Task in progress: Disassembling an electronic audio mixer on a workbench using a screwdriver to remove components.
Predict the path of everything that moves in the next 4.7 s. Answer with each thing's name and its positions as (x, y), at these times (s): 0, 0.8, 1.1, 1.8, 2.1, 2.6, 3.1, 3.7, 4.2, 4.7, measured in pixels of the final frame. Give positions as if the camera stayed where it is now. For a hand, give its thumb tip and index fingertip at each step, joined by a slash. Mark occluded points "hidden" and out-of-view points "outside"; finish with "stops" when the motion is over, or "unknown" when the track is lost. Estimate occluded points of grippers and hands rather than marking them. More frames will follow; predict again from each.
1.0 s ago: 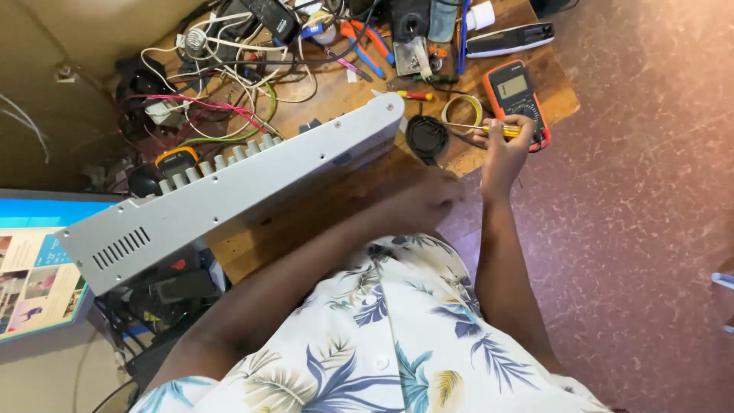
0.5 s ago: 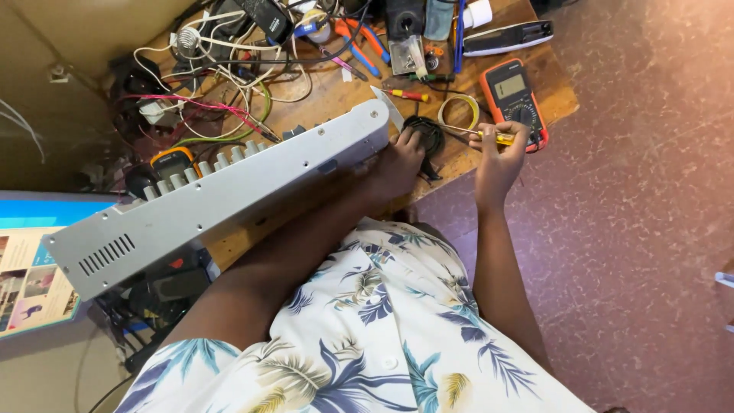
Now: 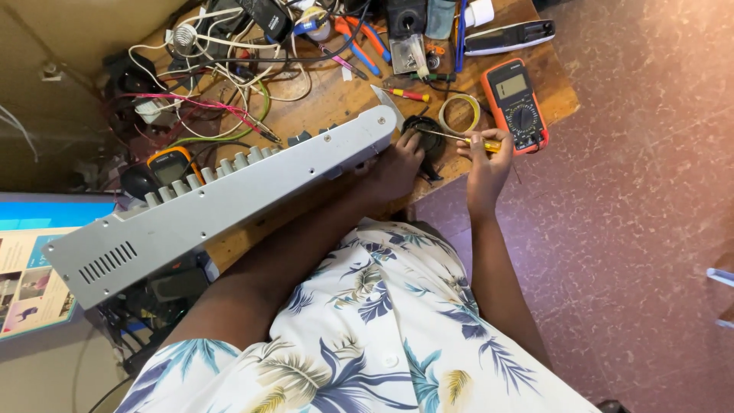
yellow-handled screwdriver: (473, 142) (482, 152) (484, 153) (487, 151) (486, 150) (490, 153) (490, 152) (493, 153) (563, 133) (444, 172)
left hand: (414, 170)/(420, 151) (415, 146)/(418, 137) (422, 136)/(425, 131) (420, 136)/(429, 132) (424, 137)/(431, 132) (421, 139)/(431, 128) (421, 144)/(431, 130) (427, 140)/(434, 130) (411, 221)/(411, 225) (258, 204)/(252, 210)
right hand: (477, 134)/(485, 133) (487, 142)/(494, 143) (490, 144)/(495, 144) (493, 143)/(501, 141) (493, 143)/(500, 141) (496, 145)/(502, 143) (496, 144)/(503, 142) (499, 146)/(507, 142) (574, 140)/(612, 114) (441, 160)/(481, 112)

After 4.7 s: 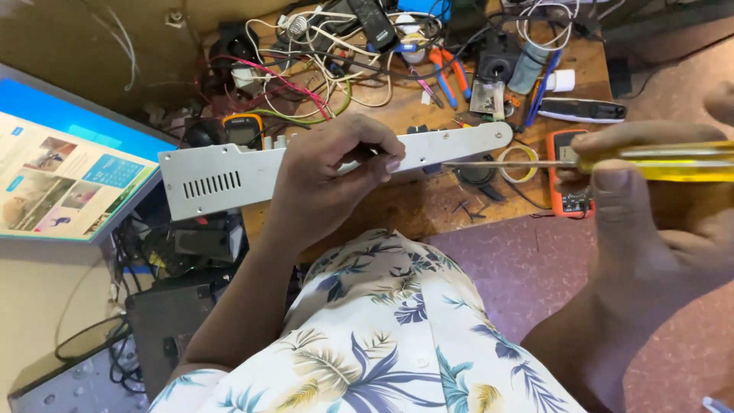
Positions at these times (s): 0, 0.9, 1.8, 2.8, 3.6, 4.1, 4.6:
yellow-handled screwdriver: (608, 164) (584, 177) (573, 171) (559, 159) (527, 153) hidden hidden
left hand: (399, 159)/(399, 160) (408, 156)/(416, 167) (407, 151)/(411, 159) (413, 163)/(417, 158) (414, 162)/(414, 159) (419, 157)/(421, 150) (412, 156)/(424, 129)
right hand: (619, 150)/(659, 123) (591, 157)/(641, 131) (587, 148)/(653, 112) (564, 145)/(638, 101) (528, 172)/(541, 114) unknown

